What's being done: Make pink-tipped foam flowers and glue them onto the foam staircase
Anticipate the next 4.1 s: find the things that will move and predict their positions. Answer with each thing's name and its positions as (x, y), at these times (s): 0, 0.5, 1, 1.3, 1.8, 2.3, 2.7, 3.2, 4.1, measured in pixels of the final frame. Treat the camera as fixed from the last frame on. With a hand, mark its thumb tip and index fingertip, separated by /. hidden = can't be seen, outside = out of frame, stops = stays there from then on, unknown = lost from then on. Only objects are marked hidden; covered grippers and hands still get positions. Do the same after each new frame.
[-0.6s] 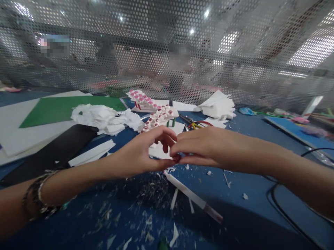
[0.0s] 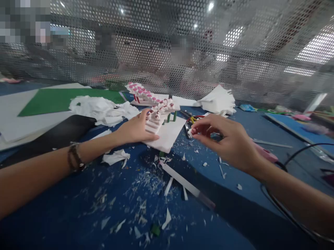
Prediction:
white foam staircase with flowers and green pillars on a base: (161, 118) (159, 133) (157, 139) (155, 140) (154, 141) (153, 141) (153, 141) (153, 141) (155, 143)
small pink-tipped foam flower: (192, 132) (182, 142) (170, 147) (166, 147) (163, 148) (162, 149) (163, 148) (160, 150) (153, 146)
left hand: (159, 136)/(150, 109) (154, 148)/(151, 118) (155, 158)/(150, 124) (152, 158)/(149, 127) (151, 159)/(150, 127) (151, 160)/(149, 127) (151, 160)/(150, 127) (151, 160)/(150, 127) (134, 149)/(140, 151)
right hand: (193, 136)/(192, 133) (180, 143)/(179, 142) (167, 150)/(168, 148) (167, 151)/(166, 149) (163, 152)/(166, 150) (161, 153)/(166, 149) (165, 151)/(165, 150) (166, 151)/(166, 151) (183, 168)/(179, 164)

